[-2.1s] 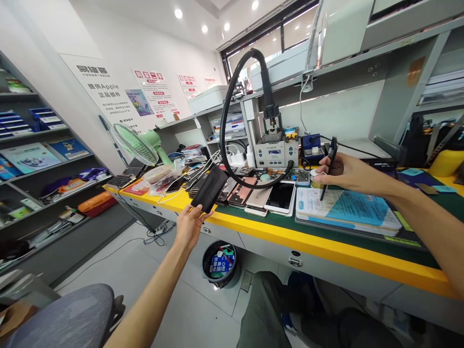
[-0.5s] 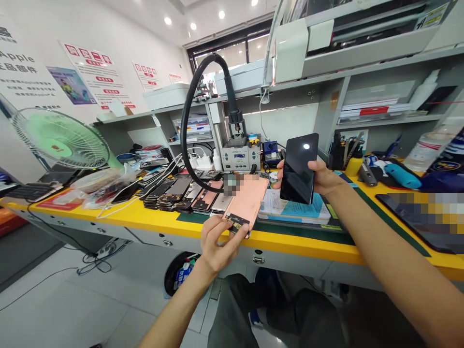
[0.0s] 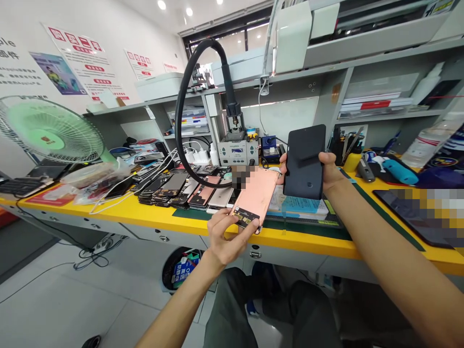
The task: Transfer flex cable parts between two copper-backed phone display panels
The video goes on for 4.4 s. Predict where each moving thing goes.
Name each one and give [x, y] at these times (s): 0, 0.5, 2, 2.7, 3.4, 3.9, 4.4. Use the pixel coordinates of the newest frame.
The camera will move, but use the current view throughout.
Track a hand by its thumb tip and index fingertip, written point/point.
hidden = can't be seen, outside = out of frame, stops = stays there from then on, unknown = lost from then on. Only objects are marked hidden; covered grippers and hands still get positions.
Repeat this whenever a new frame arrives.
black-fronted phone display panel: [304, 161] [307, 161] [308, 160] [306, 162] [302, 164] [295, 165] [283, 169]
copper-backed display panel with flex cable: [254, 198] [260, 200] [199, 186] [205, 189] stops
left hand: [241, 221]/[257, 223] [248, 223]/[259, 222] [190, 201]/[200, 194] [191, 208]/[205, 200] [182, 216]/[187, 205] [173, 235]/[175, 220] [177, 238]/[179, 225]
right hand: [314, 153]/[283, 160] [323, 151]/[288, 157] [326, 151]/[291, 156] [319, 153]/[285, 157] [310, 151]/[284, 157] [298, 149]/[279, 159] [279, 164]/[272, 169]

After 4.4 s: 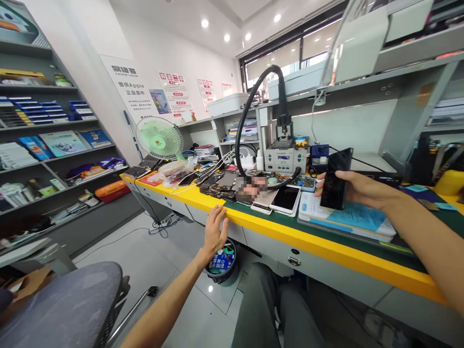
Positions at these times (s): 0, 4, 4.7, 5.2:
black-fronted phone display panel: [336, 178] [329, 168] [329, 170] [334, 170]
left hand: [228, 222]/[230, 212] [332, 183]/[338, 168] [334, 179]/[336, 166] [339, 179]/[341, 173]

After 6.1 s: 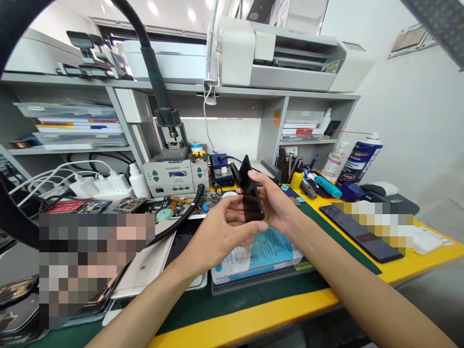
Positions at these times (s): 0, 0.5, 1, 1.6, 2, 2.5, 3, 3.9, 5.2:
black-fronted phone display panel: [250, 190] [257, 189] [257, 190] [252, 189] [247, 185] [232, 182] [229, 194] [217, 206] [187, 203]
left hand: [269, 224]/[251, 198] [263, 220]/[255, 199] [264, 221]/[253, 201] [254, 221]/[248, 206] [239, 204]/[239, 197] [219, 185]/[219, 185] [207, 173]/[208, 183] [209, 174]/[217, 173] [166, 177]/[188, 193]
right hand: [249, 173]/[244, 189] [257, 170]/[246, 183] [257, 169]/[244, 184] [253, 170]/[246, 186] [251, 170]/[243, 186] [252, 188]/[250, 181] [231, 200]/[222, 193] [211, 224]/[226, 182] [213, 217]/[206, 227]

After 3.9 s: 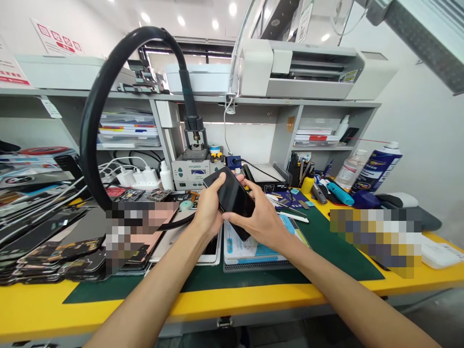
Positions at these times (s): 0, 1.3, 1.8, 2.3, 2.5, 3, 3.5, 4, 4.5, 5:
black-fronted phone display panel: [232, 199] [208, 195] [227, 193] [244, 196] [247, 195] [245, 197] [248, 202] [247, 204] [250, 204] [261, 195]
left hand: [227, 172]/[233, 172] [191, 173]/[208, 188] [206, 170]/[224, 174] [240, 192]/[239, 191] [243, 192]/[244, 192] [242, 188]/[242, 193] [236, 188]/[235, 194] [239, 193]/[245, 199] [247, 209]/[252, 206] [259, 216]/[256, 189]
right hand: [226, 213]/[240, 181] [229, 205]/[222, 215] [246, 193]/[245, 192] [251, 191]/[255, 186] [258, 177]/[255, 185] [257, 178]/[250, 189] [256, 181]/[253, 191] [260, 180]/[262, 194] [273, 171]/[262, 180] [261, 182]/[268, 156]

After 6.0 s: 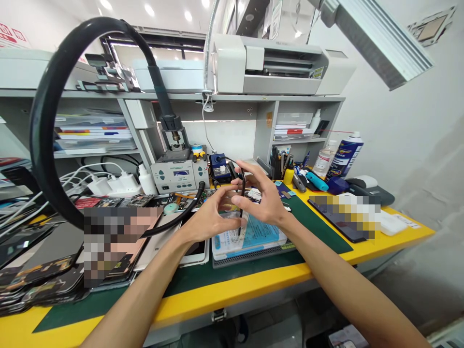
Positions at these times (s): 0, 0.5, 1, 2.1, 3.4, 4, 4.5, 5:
black-fronted phone display panel: [241, 198] [242, 199] [241, 199] [247, 191] [240, 183] [235, 178] stops
left hand: [247, 221]/[243, 188] [247, 218]/[243, 188] [246, 218]/[243, 188] [247, 219]/[242, 198] [245, 208]/[237, 187] [241, 203]/[233, 182] [215, 177]/[231, 187] [233, 210]/[237, 205]
right hand: [235, 197]/[236, 162] [234, 199]/[236, 162] [233, 197]/[237, 161] [246, 169]/[250, 157] [238, 176]/[236, 169] [234, 186]/[233, 169] [229, 194]/[235, 166] [231, 194]/[238, 166]

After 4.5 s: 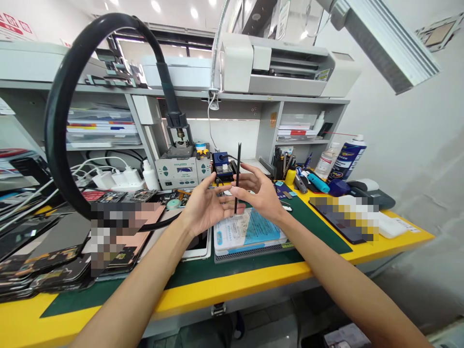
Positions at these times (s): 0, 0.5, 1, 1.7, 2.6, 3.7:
left hand: [219, 175]/[235, 185] [236, 207]/[240, 203] [238, 202]/[240, 201] [237, 202]/[242, 208] [236, 198]/[236, 208] [234, 194]/[236, 201]

